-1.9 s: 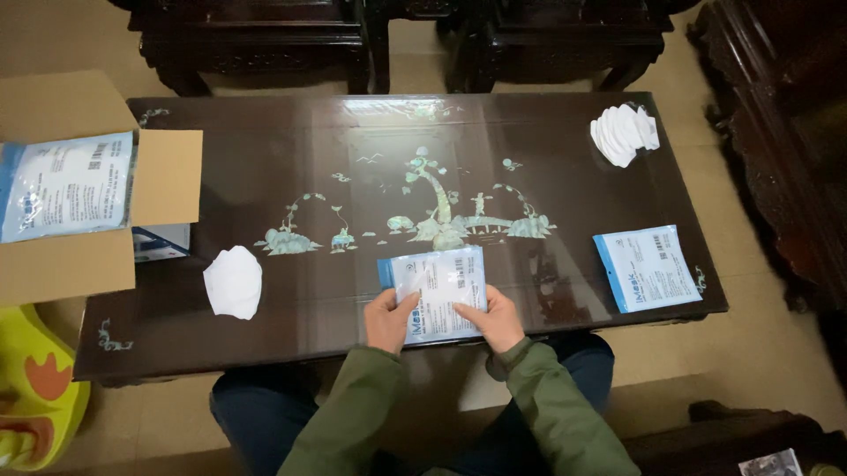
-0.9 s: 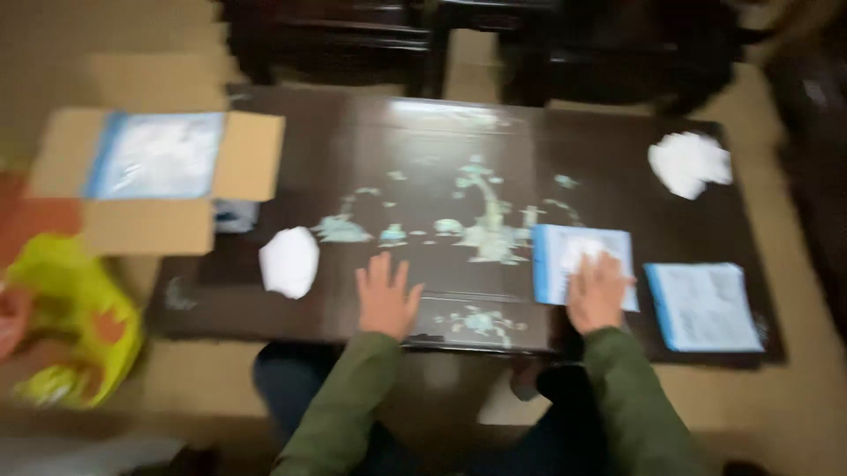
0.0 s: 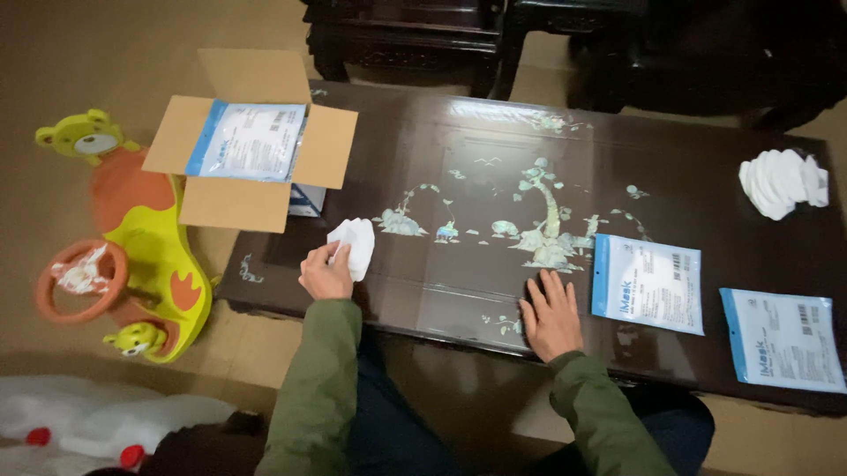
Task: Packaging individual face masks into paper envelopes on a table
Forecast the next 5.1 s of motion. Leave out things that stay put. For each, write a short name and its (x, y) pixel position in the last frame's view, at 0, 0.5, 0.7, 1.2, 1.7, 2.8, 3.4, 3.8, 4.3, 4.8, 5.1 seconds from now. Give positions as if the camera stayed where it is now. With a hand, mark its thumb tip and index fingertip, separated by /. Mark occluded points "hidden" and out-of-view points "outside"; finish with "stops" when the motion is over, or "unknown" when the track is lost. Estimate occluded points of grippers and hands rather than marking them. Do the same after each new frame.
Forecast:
blue and white mask pouch: (647, 284) (647, 284) (647, 284) (647, 284) (647, 284) (632, 282) (574, 279) (564, 289) (565, 286) (536, 294) (538, 308)
white folded face mask: (349, 249) (492, 315) (506, 312) (506, 310) (509, 316) (500, 304) (530, 308) (522, 298) (521, 295) hidden hidden
left hand: (348, 247)/(339, 246) (489, 304)/(496, 305) (485, 284)/(500, 284) (494, 291)/(482, 287) (503, 314)/(499, 292) (507, 293)/(500, 296) (532, 302)/(528, 304) (521, 295)/(516, 300) (530, 291)/(527, 301) (533, 292)/(529, 296) (510, 298)/(500, 298)
right hand: (522, 302)/(530, 282) (515, 315)/(497, 293) (522, 296)/(515, 296) (522, 297)/(525, 294) (523, 303)/(520, 293) (594, 293)/(602, 298) (555, 308)/(561, 310) (538, 314)/(545, 319) (536, 313)/(542, 321) (568, 307)/(586, 299) (564, 316)/(572, 304)

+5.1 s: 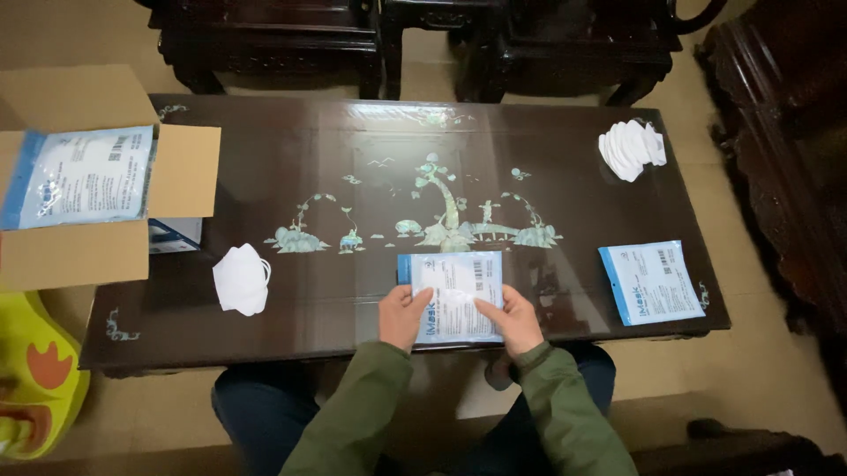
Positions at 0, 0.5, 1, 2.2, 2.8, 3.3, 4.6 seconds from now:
blue and white mask pouch: (451, 297) (445, 288) (469, 276) (542, 262) stops
white folded face mask: (241, 279) (241, 279) (241, 279) (247, 280) (249, 282) (385, 288) (417, 309)
left hand: (425, 293)/(417, 295) (440, 294)/(428, 289) (412, 290)/(409, 265) (254, 289)/(229, 286) (255, 292)/(229, 291) (360, 285)/(360, 283) (408, 283)/(397, 286)
right hand: (476, 300)/(482, 286) (461, 291)/(485, 263) (476, 292)/(475, 266) (435, 306)/(443, 279) (436, 304)/(443, 280) (455, 286)/(456, 263) (437, 294)/(444, 293)

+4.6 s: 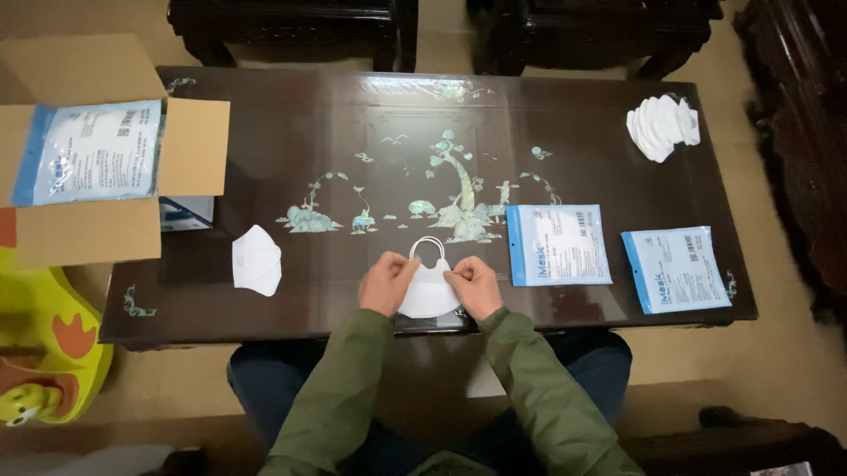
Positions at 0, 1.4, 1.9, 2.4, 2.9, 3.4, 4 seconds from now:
blue and white mask pouch: (559, 245) (554, 243) (506, 251) (483, 260) (462, 274) (450, 270) (460, 266)
white folded face mask: (429, 290) (430, 283) (460, 282) (460, 271) hidden hidden hidden
left hand: (420, 263)/(409, 266) (433, 267)/(431, 277) (458, 273)/(460, 276) (468, 245)/(476, 264) (446, 273)/(435, 273) (434, 277)/(421, 268) (422, 274)/(422, 249)
right hand: (449, 274)/(456, 274) (522, 255)/(529, 260) (495, 274)/(501, 275) (463, 289)/(473, 293) (490, 272)/(495, 268) (478, 276)/(510, 250) (453, 287)/(456, 261)

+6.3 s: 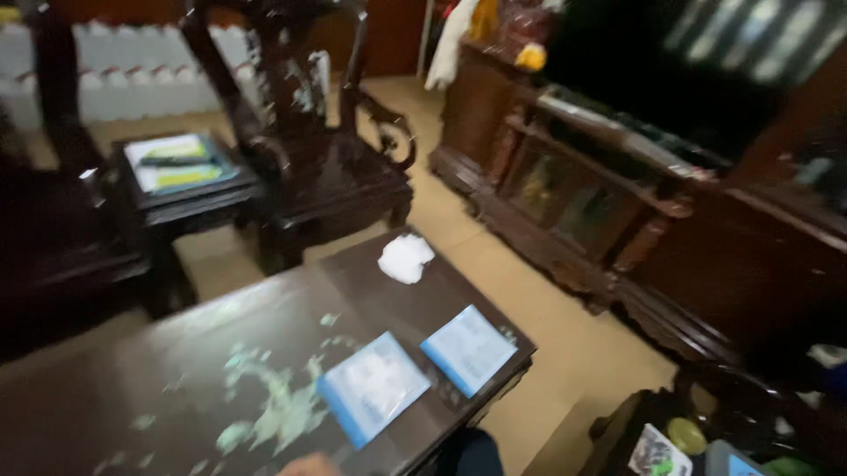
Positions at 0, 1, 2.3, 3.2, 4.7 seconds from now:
blue and white mask pouch: (373, 387) (373, 387) (379, 373) (336, 420) (303, 471)
white folded face mask: hidden outside outside (312, 457) hidden
left hand: (274, 442)/(271, 428) outside outside (331, 449)/(331, 453) outside
right hand: outside/(253, 475) (293, 473)/(301, 466) (357, 406)/(372, 385) (337, 453)/(344, 448) (319, 464)/(328, 435)

